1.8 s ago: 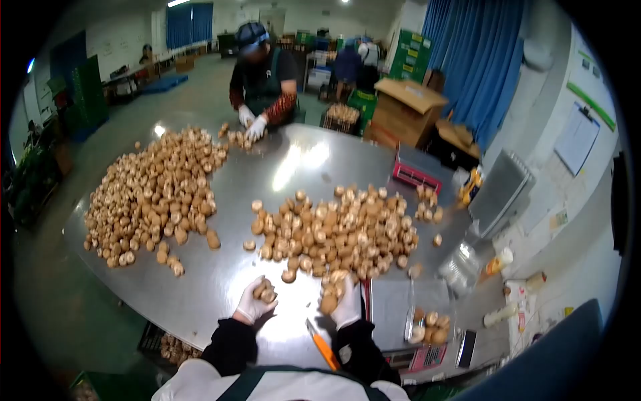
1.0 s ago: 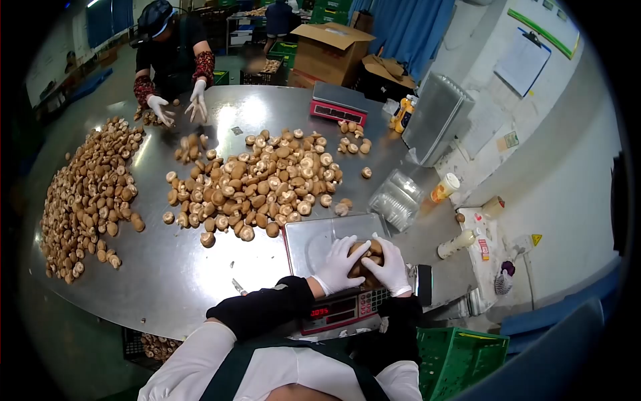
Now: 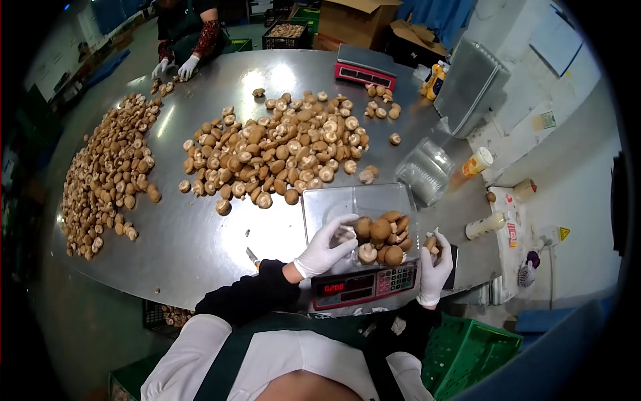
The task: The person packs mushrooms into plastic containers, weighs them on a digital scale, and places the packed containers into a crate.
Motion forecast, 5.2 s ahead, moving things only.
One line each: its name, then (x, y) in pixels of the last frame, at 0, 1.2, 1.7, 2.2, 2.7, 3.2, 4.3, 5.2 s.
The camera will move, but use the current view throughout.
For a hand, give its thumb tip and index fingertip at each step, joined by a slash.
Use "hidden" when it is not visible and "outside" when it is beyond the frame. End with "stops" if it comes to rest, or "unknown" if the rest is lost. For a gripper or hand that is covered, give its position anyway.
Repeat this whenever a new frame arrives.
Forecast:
small bunch of mushrooms: (344, 237) (231, 260) (236, 256) (274, 293) (273, 275) (314, 263) (263, 252) (262, 230)
brown mushroom: (432, 244) (412, 224) (415, 242) (296, 274) (303, 270) (336, 259) (275, 245) (236, 229)
left hand: (354, 244)/(357, 217) (229, 249)/(234, 242) (235, 244)/(240, 237) (279, 275)/(292, 265) (289, 285)/(293, 263) (327, 270)/(333, 250) (277, 254)/(279, 241) (262, 215)/(266, 215)
right hand: (421, 250)/(433, 235) (420, 227)/(422, 215) (426, 246)/(429, 235) (292, 280)/(294, 267) (316, 279)/(321, 263) (393, 264)/(406, 248) (340, 277)/(347, 254) (420, 222)/(419, 212)

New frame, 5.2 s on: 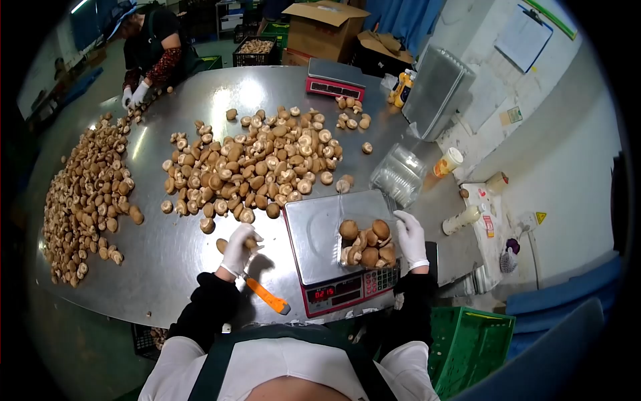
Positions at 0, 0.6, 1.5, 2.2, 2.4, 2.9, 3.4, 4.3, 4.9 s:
clear plastic clamshell container: (367, 242) (368, 240) (342, 239) (330, 251) (330, 254) (321, 254) (315, 286) (474, 367) (477, 351)
small bunch of mushrooms: (250, 244) (332, 255) (305, 261) (284, 265) (277, 266) hidden hidden (366, 308) (322, 292)
left hand: (249, 229)/(253, 229) (344, 262)/(339, 258) (310, 255)/(309, 247) (296, 270)/(294, 265) (291, 272)/(289, 265) (293, 273)/(287, 270) (283, 276)/(292, 249) (373, 323)/(390, 300) (355, 280)/(359, 272)
right hand: (400, 222)/(397, 213) (408, 217)/(403, 210) (375, 261)/(382, 248) (363, 276)/(355, 273) (364, 281)/(358, 279) (360, 274)/(356, 275) (362, 281)/(363, 279) (470, 380)/(482, 384) (484, 350)/(481, 346)

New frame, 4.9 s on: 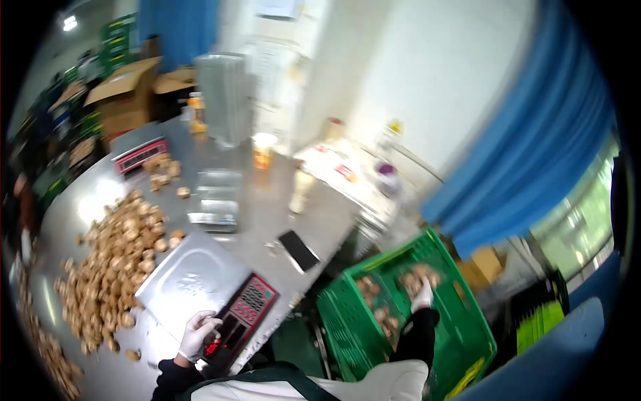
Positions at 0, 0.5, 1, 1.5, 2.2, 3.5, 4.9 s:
clear plastic clamshell container: (419, 281) hidden hidden hidden hidden hidden (383, 289)
clear plastic clamshell container: hidden hidden (211, 198) (217, 199) (200, 291) (197, 282) (197, 282)
small bunch of mushrooms: (199, 348) (175, 351) hidden hidden (163, 305) (180, 288) (180, 288)
handful of brown mushrooms: hidden hidden hidden hidden hidden (104, 327) (135, 307)
handful of brown mushrooms: hidden hidden hidden hidden hidden (115, 318) (177, 274)
left hand: (212, 323)/(214, 314) (162, 342)/(165, 335) (139, 388)/(137, 383) (138, 385)/(138, 379) (159, 318)/(148, 301) (114, 334)/(101, 319) (123, 295)/(131, 282)
right hand: (424, 276)/(418, 274) (346, 205)/(348, 199) (208, 218)/(210, 217) (220, 212)/(222, 214) (215, 301)/(208, 295) (122, 334)/(110, 313) (189, 254)/(171, 262)

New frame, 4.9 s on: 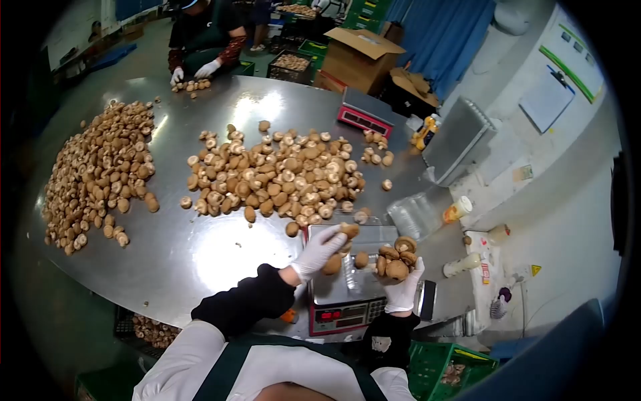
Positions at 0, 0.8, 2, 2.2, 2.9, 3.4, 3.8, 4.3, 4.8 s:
handful of brown mushrooms: (339, 250) (385, 269) hidden hidden hidden hidden hidden hidden hidden
handful of brown mushrooms: (396, 260) (410, 260) hidden hidden hidden hidden hidden hidden hidden
handful of brown mushrooms: hidden hidden (278, 206) (278, 207) (272, 223) (389, 264) hidden hidden hidden
few brown mushrooms: hidden hidden hidden hidden (241, 220) (368, 264) hidden hidden hidden
left hand: (343, 235)/(351, 228) (386, 280)/(391, 259) (147, 262)/(134, 251) (213, 234)/(211, 221) (233, 212)/(240, 210) (364, 275)/(372, 255) (349, 273)/(351, 250) (351, 290)/(345, 284) (274, 240)/(273, 231)
right hand: (423, 257)/(399, 248) (414, 261)/(412, 247) (274, 212)/(284, 198) (271, 218)/(283, 205) (289, 218)/(274, 215) (384, 276)/(397, 255) (421, 281)/(424, 267) (404, 232)/(401, 227) (413, 263)/(415, 253)

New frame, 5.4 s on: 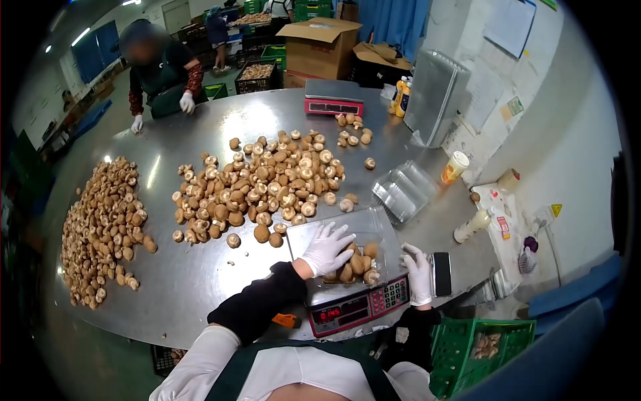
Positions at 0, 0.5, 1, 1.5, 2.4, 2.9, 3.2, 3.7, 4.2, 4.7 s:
clear plastic clamshell container: (354, 262) (354, 262) (354, 262) (354, 262) (346, 260) (338, 258) (335, 265) (328, 278) (325, 309) (376, 313)
brown mushroom: (261, 234) (261, 234) (264, 231) (331, 228) (361, 247) hidden hidden hidden hidden hidden
left hand: (349, 252)/(352, 234) (275, 247)/(276, 236) (278, 246)/(270, 227) (337, 240)/(337, 216) (317, 277)/(315, 276) (314, 283)/(308, 278) (306, 289)/(303, 281) (299, 305)/(297, 292) (297, 303)/(303, 268) (344, 339)/(354, 316)
right hand: (407, 256)/(406, 246) (409, 238)/(406, 229) (403, 236)/(399, 227) (418, 255)/(414, 246) (382, 211)/(378, 206) (376, 274)/(371, 276) (373, 285)/(367, 285) (367, 297)/(363, 296) (368, 307)/(368, 305) (365, 344)/(385, 310)

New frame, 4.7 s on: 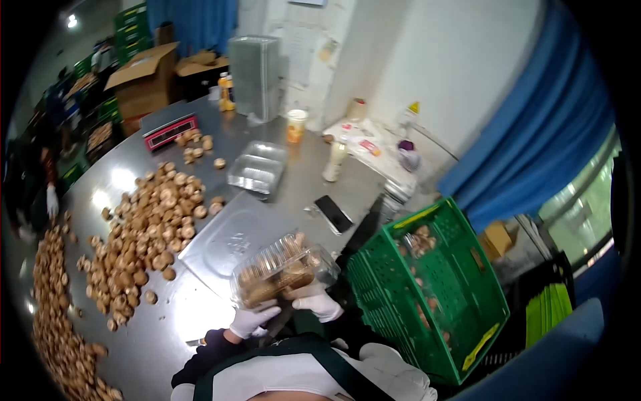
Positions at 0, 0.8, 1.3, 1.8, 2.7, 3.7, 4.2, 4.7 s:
clear plastic clamshell container: (283, 274) (242, 275) (225, 274) (224, 272) (233, 269) (251, 270) (444, 232) (430, 262)
left hand: (276, 310)/(269, 288) (250, 300)/(227, 274) (210, 308)/(175, 290) (236, 301)/(196, 273) (234, 303)/(209, 277) (238, 278)/(223, 264) (279, 285)/(273, 263) (228, 280)/(218, 264)
right hand: (293, 302)/(290, 266) (286, 267)/(284, 262) (272, 243)/(269, 232) (265, 276)/(249, 246) (263, 278)/(258, 251) (270, 294)/(263, 277) (460, 240)/(455, 234) (448, 256)/(461, 264)

